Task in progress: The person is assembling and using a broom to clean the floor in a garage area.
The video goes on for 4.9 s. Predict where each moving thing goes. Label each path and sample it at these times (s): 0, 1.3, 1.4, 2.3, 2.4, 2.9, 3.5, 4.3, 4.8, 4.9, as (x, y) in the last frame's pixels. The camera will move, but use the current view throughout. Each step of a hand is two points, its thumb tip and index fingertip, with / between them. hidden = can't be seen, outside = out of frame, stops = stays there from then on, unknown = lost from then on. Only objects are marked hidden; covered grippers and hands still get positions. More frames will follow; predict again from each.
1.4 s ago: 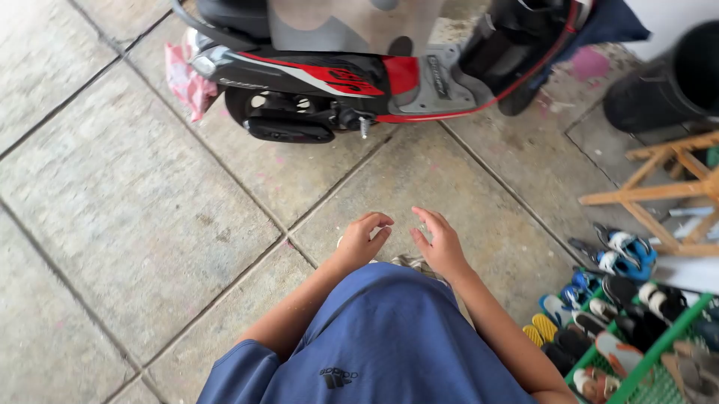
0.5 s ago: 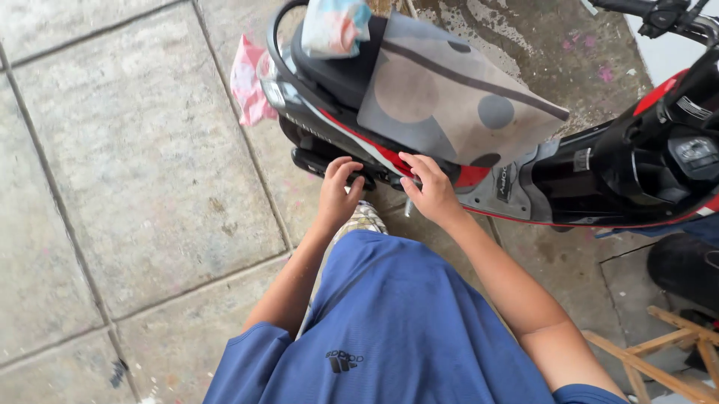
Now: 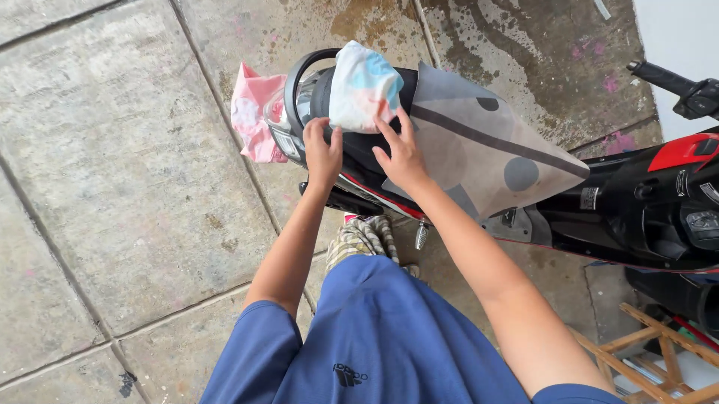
white cloth with blue and pink patches: (364, 88) outside outside outside outside outside outside outside outside outside
left hand: (338, 128)/(327, 120) outside/(556, 390) outside outside outside outside outside outside outside outside
right hand: (375, 150)/(377, 117) outside outside outside outside outside outside outside outside outside

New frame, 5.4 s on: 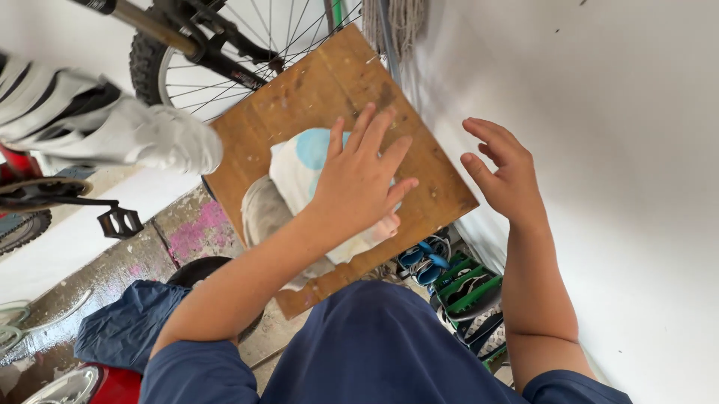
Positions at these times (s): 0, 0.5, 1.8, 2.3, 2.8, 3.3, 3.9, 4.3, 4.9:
string mop with orange clamp: (393, 31) (393, 31) (460, 116) (633, 254) outside outside (234, 370) (209, 318) (207, 279)
left hand: (410, 186)/(405, 139) (430, 94)/(412, 42) (400, 81)/(389, 47) (445, 266)/(449, 223) outside outside outside (219, 364)/(202, 340) (231, 335)/(230, 314)
right hand: (464, 154)/(466, 122) (423, 97)/(430, 66) (436, 133)/(442, 123) (513, 221)/(523, 216) (391, 376)/(397, 372) (295, 396)/(296, 390) (320, 395)/(319, 376) (295, 381)/(301, 361) (267, 321)/(271, 299)

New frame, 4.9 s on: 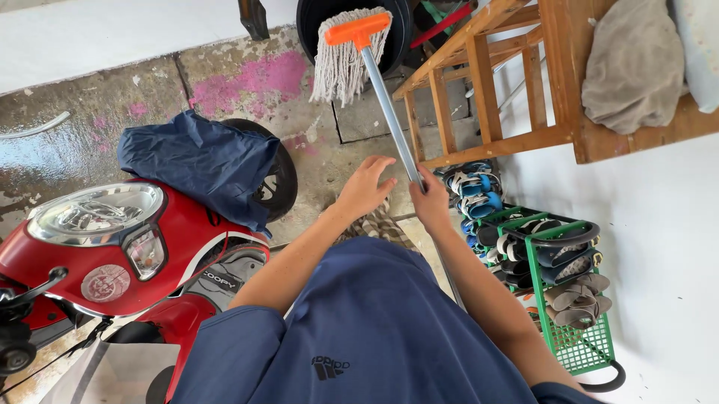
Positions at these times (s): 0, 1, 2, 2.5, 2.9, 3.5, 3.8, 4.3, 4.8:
string mop with orange clamp: (388, 112) (387, 163) (367, 112) (376, 66) (386, 40) outside outside outside (379, 29)
left hand: (394, 181)/(393, 161) (380, 140)/(383, 130) (365, 105)/(372, 81) (384, 42)/(386, 24) (385, 11)/(382, 0) outside outside outside outside
right hand: (412, 184)/(418, 165) (399, 166)/(390, 155) (358, 97)/(366, 76) (387, 29)/(392, 2) outside outside outside outside outside

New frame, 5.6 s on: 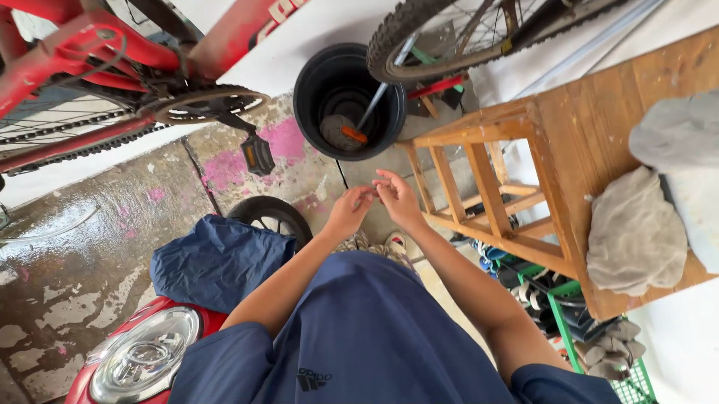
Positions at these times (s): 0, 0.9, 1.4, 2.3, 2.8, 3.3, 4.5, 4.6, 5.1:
left hand: (371, 198)/(370, 190) (370, 221)/(369, 214) (403, 244)/(404, 239) (538, 383)/(538, 376) (612, 366)/(621, 359) (715, 335)/outside outside outside outside
right hand: (381, 187)/(379, 173) (389, 224)/(390, 212) (415, 254)/(416, 243) (524, 363)/(520, 350) (596, 340)/(592, 322) outside (714, 62)/outside (692, 49)/(705, 24) (634, 16)/(654, 7)

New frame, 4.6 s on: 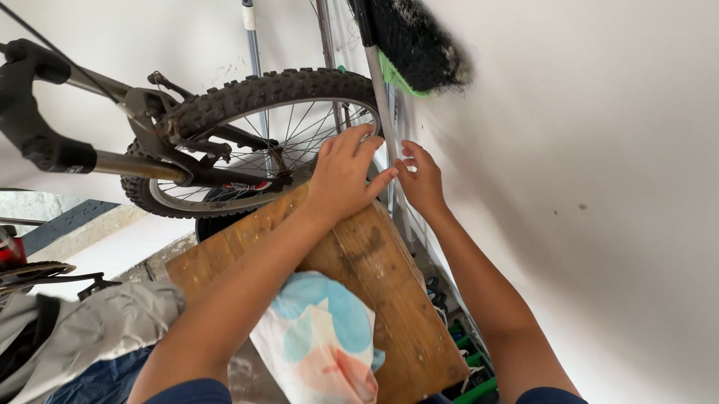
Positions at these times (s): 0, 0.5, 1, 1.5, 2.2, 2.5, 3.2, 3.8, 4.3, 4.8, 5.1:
long grey telescopic pole: (380, 95) (383, 91) (399, 117) (433, 116) (327, 145) (142, 237) hidden outside outside outside outside
left hand: (392, 171)/(378, 140) (382, 161)/(367, 133) (378, 164)/(364, 141) (425, 193)/(429, 154) (373, 212)/(343, 130) unknown
right hand: (396, 163)/(402, 142) (381, 135)/(396, 125) (396, 161)/(409, 139) (416, 152)/(443, 109) (400, 228)/(405, 190) (364, 218)/(357, 181) (187, 243)/(154, 214) (172, 166)/(127, 124) (225, 93)/(209, 58) (251, 75)/(240, 21) (84, 61)/outside

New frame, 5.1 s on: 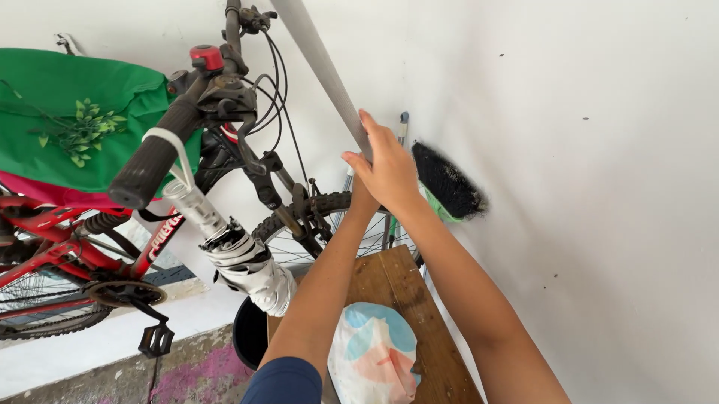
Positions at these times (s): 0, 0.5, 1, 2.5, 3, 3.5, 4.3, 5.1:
long grey telescopic pole: (346, 110) (383, 109) (395, 132) (395, 152) stops
green broom with black bristles: (447, 186) (447, 186) (447, 186) (447, 186) (447, 186) (445, 198) (465, 228) (542, 261)
left hand: (394, 164)/(385, 156) (374, 122)/(369, 112) (391, 156)/(388, 150) (395, 183)/(392, 174) (417, 203)/(418, 197) (431, 238)/(436, 218) (432, 235)/(431, 229) (476, 319)/(482, 296)
right hand: (345, 153)/(364, 112) (378, 157)/(386, 155) (388, 162)/(391, 157) (399, 190)/(400, 181) (425, 240)/(432, 231) (428, 249)/(442, 239) (439, 268)/(446, 262) (481, 306)/(494, 291)

